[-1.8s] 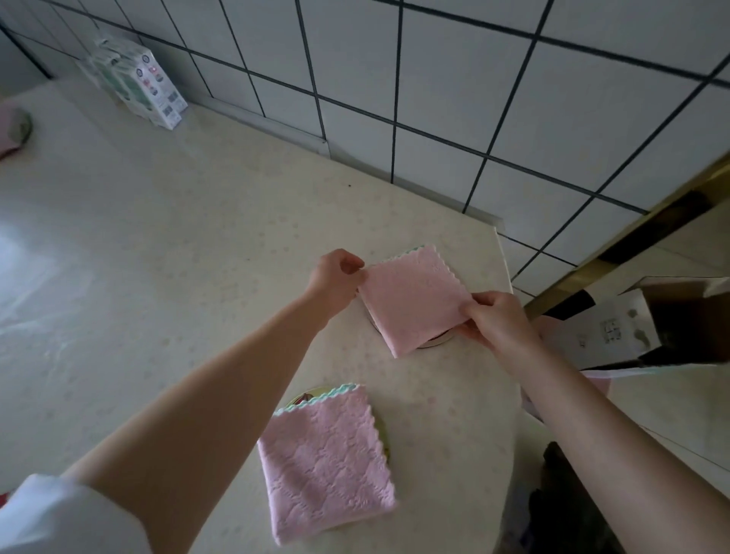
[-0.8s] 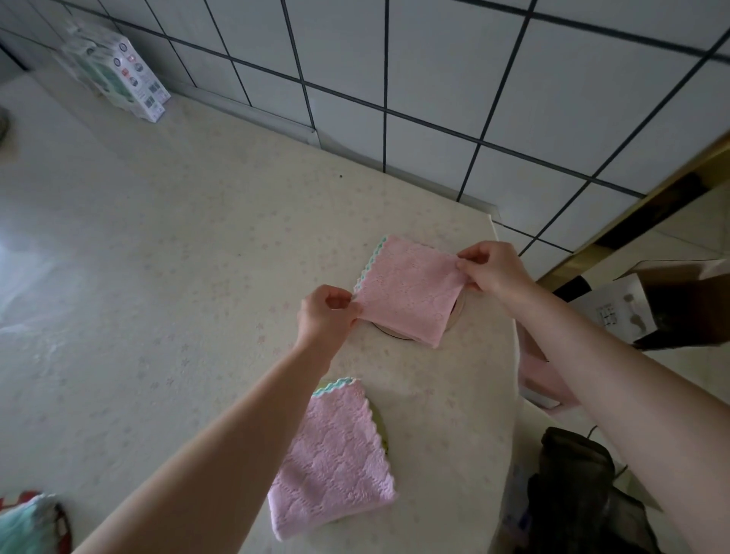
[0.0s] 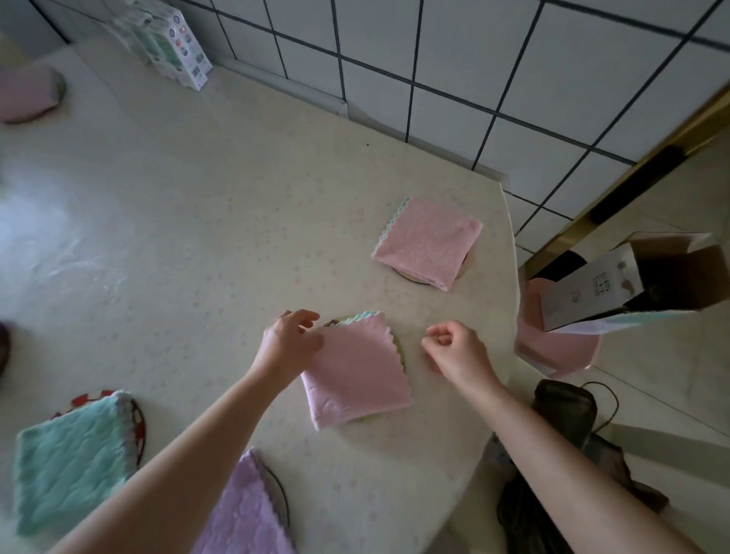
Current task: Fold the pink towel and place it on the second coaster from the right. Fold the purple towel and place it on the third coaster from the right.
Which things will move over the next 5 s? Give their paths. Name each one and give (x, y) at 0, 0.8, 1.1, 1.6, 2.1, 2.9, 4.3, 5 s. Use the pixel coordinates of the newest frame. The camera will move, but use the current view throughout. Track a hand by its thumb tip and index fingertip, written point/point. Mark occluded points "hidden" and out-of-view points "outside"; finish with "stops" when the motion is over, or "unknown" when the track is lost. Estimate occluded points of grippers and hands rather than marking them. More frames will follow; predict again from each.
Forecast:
light purple folded towel: (245, 514) (245, 514) (245, 514) (245, 514) (253, 516) (235, 516) (247, 522) (263, 533)
left hand: (317, 337)/(318, 318) (297, 379)/(294, 371) (296, 392)/(294, 387) (241, 421)/(245, 414) (164, 519)/(175, 507) (154, 520)/(158, 496) (168, 544)/(170, 530) (28, 483)/(27, 474)
right hand: (422, 342)/(426, 338) (404, 357)/(405, 349) (402, 354)/(406, 352) (412, 410)/(408, 398) (283, 519)/(294, 503) outside outside (126, 487)/(139, 470)

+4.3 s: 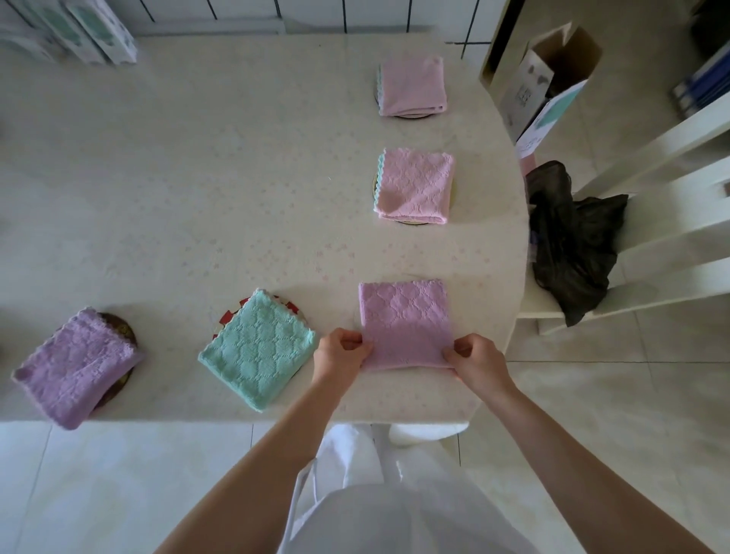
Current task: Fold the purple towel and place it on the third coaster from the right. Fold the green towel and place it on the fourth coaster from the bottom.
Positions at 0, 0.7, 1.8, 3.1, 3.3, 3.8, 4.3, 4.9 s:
light purple folded towel: (405, 324) (424, 320) stops
green folded towel: (259, 348) (259, 348) (257, 337) (291, 342) stops
left hand: (370, 347)/(363, 342) (232, 383)/(227, 377) (216, 358)/(213, 353) (109, 375)/(116, 362) (58, 393)/(64, 377) (57, 417)/(56, 417) (37, 414)/(42, 412) (25, 390)/(33, 382)
right hand: (444, 349)/(450, 350) (320, 321)/(319, 313) (285, 343)/(286, 338) (214, 330)/(218, 327) (151, 336)/(159, 333) (110, 342)/(129, 334) (81, 340)/(97, 334) (102, 372)/(105, 365)

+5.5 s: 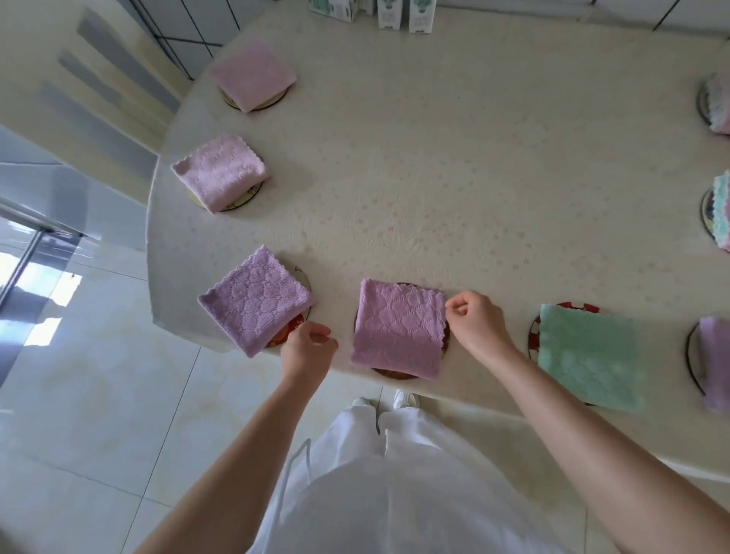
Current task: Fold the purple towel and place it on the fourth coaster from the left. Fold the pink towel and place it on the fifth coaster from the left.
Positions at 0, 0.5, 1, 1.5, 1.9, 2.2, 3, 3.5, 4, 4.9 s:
textured purple folded towel: (255, 299) (255, 299) (257, 299) (252, 301) (262, 297) (267, 298) (271, 306) stops
left hand: (332, 345)/(332, 333) (234, 318)/(231, 311) (228, 324)/(232, 328) (227, 318)/(236, 325) (227, 301)/(225, 294) (227, 289)/(227, 286) (190, 227)/(192, 224) (187, 192)/(193, 187) (198, 175)/(201, 182) (188, 165)/(193, 159)
right hand: (454, 309)/(447, 310) (333, 277)/(331, 275) (295, 276)/(310, 267) (277, 275)/(288, 281) (292, 302)/(297, 307) (295, 317)/(295, 314) (286, 219)/(285, 223) (254, 169)/(266, 183) (237, 146)/(248, 151) (242, 192)/(242, 197)

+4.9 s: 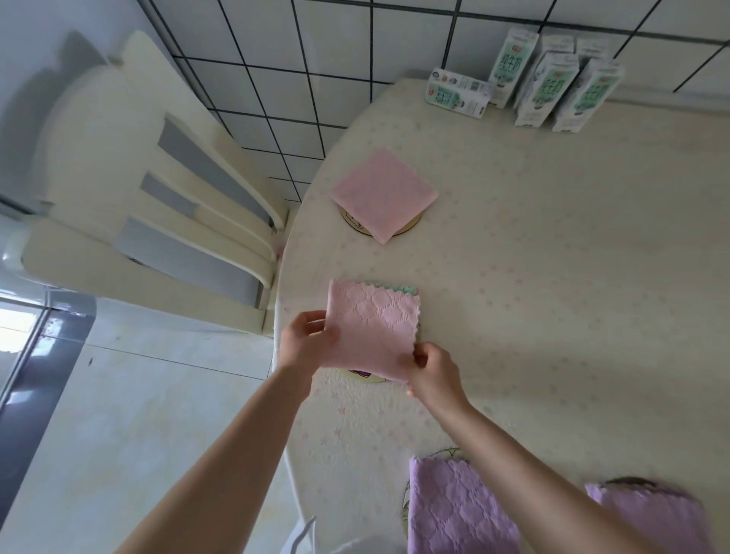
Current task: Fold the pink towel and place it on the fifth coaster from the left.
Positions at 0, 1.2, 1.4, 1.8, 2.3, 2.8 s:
left hand: (338, 332)/(335, 316) (365, 230)/(359, 225) (371, 229)/(366, 225) (377, 209)/(372, 207) (355, 195)/(350, 188) (341, 213)/(335, 217)
right hand: (406, 361)/(409, 370) (429, 188)/(435, 182) (425, 184)/(427, 197) (410, 169)/(412, 176) (408, 208)/(412, 208) (414, 216)/(418, 226)

